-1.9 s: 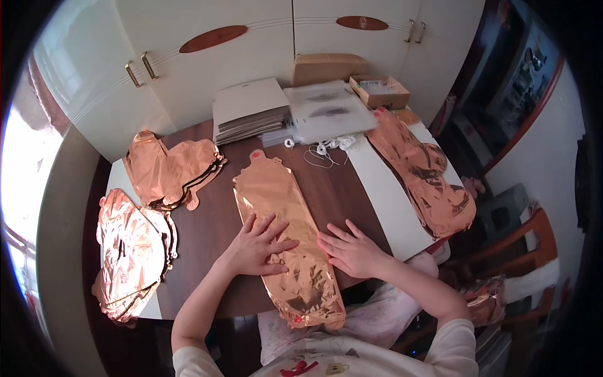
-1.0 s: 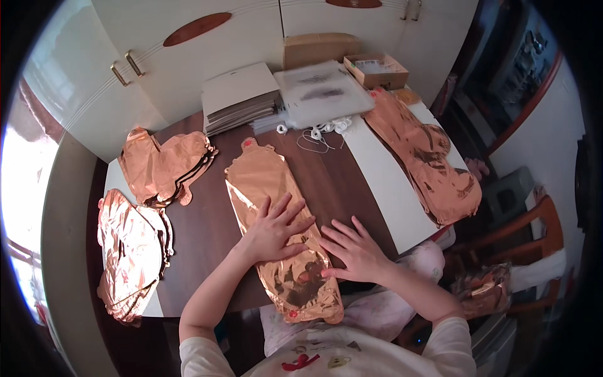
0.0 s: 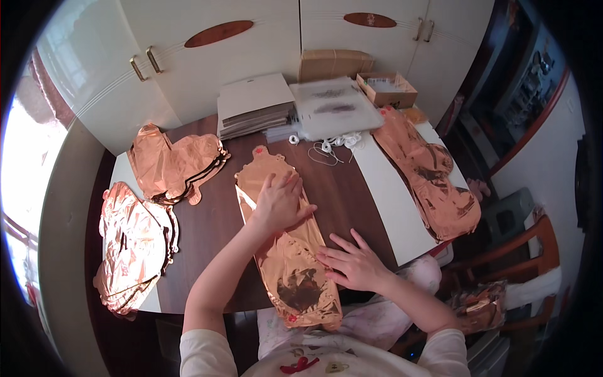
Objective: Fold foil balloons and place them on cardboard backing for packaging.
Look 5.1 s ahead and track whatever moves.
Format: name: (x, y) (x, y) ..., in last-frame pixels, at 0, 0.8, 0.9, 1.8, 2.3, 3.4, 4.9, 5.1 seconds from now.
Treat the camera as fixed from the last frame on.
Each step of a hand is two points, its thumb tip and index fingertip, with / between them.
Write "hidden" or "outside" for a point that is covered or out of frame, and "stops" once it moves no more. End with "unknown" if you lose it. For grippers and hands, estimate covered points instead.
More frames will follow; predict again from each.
left hand: (313, 206)/(298, 178) (264, 227)/(246, 193) (266, 228)/(249, 194) unknown
right hand: (327, 274)/(320, 256) (319, 248)/(312, 233) (305, 232)/(298, 218) (276, 214)/(270, 201) (272, 221)/(270, 199) (272, 227)/(268, 199) (269, 233)/(263, 203) (270, 233)/(265, 203)

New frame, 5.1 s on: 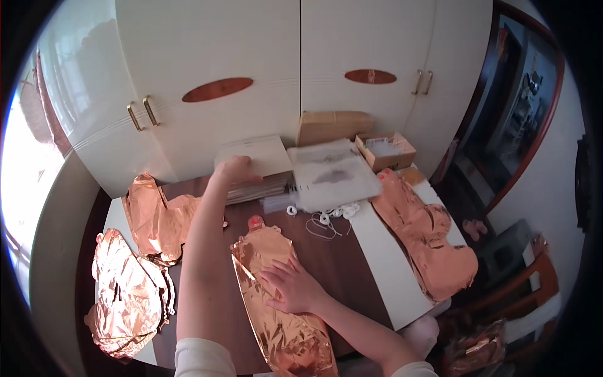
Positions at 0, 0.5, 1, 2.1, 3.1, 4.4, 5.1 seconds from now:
long rose-gold foil balloon: (282, 302) (281, 301) (285, 309) (287, 328) (296, 343) (284, 307) (283, 309)
cardboard backing sheet: (255, 156) (255, 156) (259, 201) (277, 292) (283, 305) (284, 312) (283, 312)
left hand: (259, 179)/(247, 165) (248, 179)/(247, 167) (247, 229)/(252, 215) (268, 364)/(260, 319) (269, 370)/(271, 343) (265, 342)/(259, 341) (264, 338)/(259, 336)
right hand: (268, 300)/(263, 271) (267, 301)/(263, 271) (281, 287)/(279, 283) (342, 352)/(314, 315) (335, 356)/(321, 333) (319, 326)/(316, 316) (320, 322)/(315, 310)

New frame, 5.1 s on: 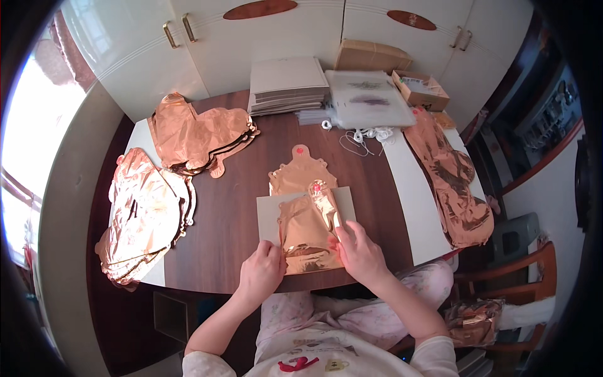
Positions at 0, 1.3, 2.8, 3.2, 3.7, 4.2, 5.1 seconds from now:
long rose-gold foil balloon: (307, 224) (304, 219) (309, 210) (303, 179) stops
cardboard backing sheet: (307, 228) (306, 231) (382, 119) (310, 242) (308, 233) stops
left hand: (283, 257)/(278, 254) (328, 300)/(334, 260) (329, 295)/(332, 255) (284, 299)/(281, 280) (238, 281)/(251, 270) (238, 270)/(248, 263) (236, 272)/(244, 265)
right hand: (342, 244)/(340, 229) (318, 247)/(319, 213) (444, 138)/(441, 128) (351, 199)/(344, 195) (429, 240)/(446, 236) (437, 228)/(430, 221) (437, 233)/(431, 228)

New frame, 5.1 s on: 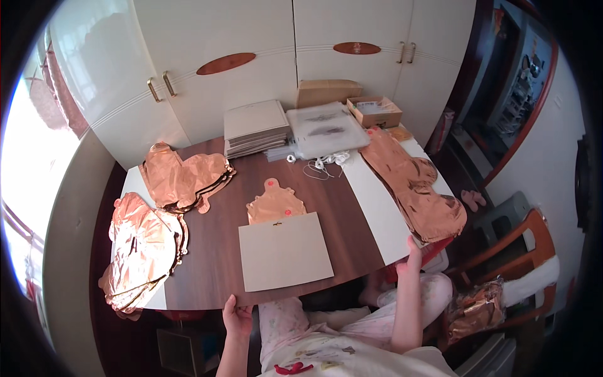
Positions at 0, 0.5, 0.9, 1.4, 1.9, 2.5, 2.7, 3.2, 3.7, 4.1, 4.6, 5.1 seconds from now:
long rose-gold foil balloon: (276, 205) (276, 205) (276, 205) (276, 205) (272, 208) (273, 213) (272, 212) (275, 211) (273, 209) (280, 241) (276, 233) (276, 210)
cardboard backing sheet: (285, 252) (285, 252) (285, 252) (285, 252) (286, 254) (292, 262) (292, 261) (290, 259) (291, 259) (292, 259) (290, 258) (293, 265)
left hand: (230, 295)/(236, 288) (217, 294)/(227, 287) (165, 296)/(162, 292) (218, 280)/(202, 257) (300, 270)/(291, 242) (311, 277)/(297, 250) (312, 274)/(296, 249) (309, 272)/(299, 246) (310, 272)/(299, 246) (309, 273)/(294, 258) (309, 273)/(294, 254) (313, 280)/(301, 252)
right hand: (410, 234)/(405, 232) (405, 246)/(410, 238) (339, 285)/(348, 263) (322, 253)/(324, 233) (303, 223)/(296, 211) (297, 218)/(292, 214) (297, 218)/(293, 215) (288, 202)/(289, 190) (289, 208)/(291, 199) (308, 243)/(299, 239) (301, 236)/(300, 230) (294, 220)/(297, 213)

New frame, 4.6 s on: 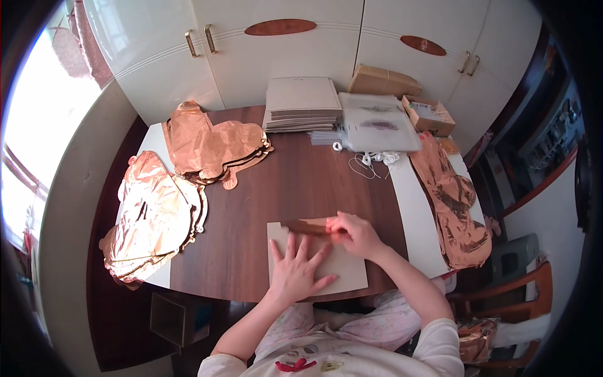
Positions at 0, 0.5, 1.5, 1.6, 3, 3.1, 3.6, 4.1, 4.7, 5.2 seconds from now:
long rose-gold foil balloon: (309, 227) (311, 200) (312, 245) (312, 245) (319, 247) (320, 248) (315, 246) (317, 254) (317, 251) (314, 250)
right hand: (333, 234)/(334, 228) (327, 214)/(332, 206) (337, 238)/(333, 233) (338, 239)/(333, 235) (318, 248)/(323, 223) (323, 250)/(330, 222) (325, 258)/(340, 218) (327, 262)/(341, 221) (323, 268)/(326, 246) (327, 258)/(328, 254)

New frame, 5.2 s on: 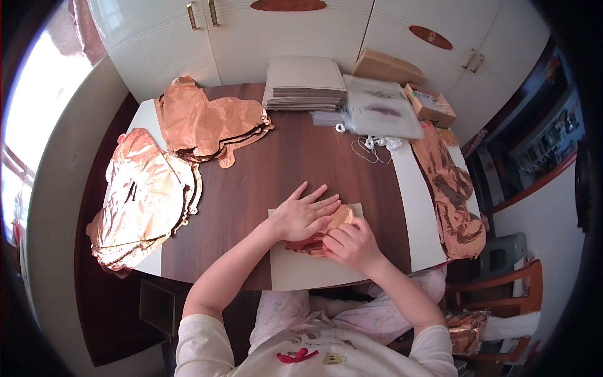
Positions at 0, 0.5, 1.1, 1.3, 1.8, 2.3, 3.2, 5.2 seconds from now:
right hand: (328, 243)/(329, 238) (321, 251)/(321, 239) (314, 251)/(322, 239) (317, 249)/(321, 240) (323, 243)/(325, 242) (316, 288)/(325, 250) (343, 222)/(336, 208) (319, 284)/(321, 264)

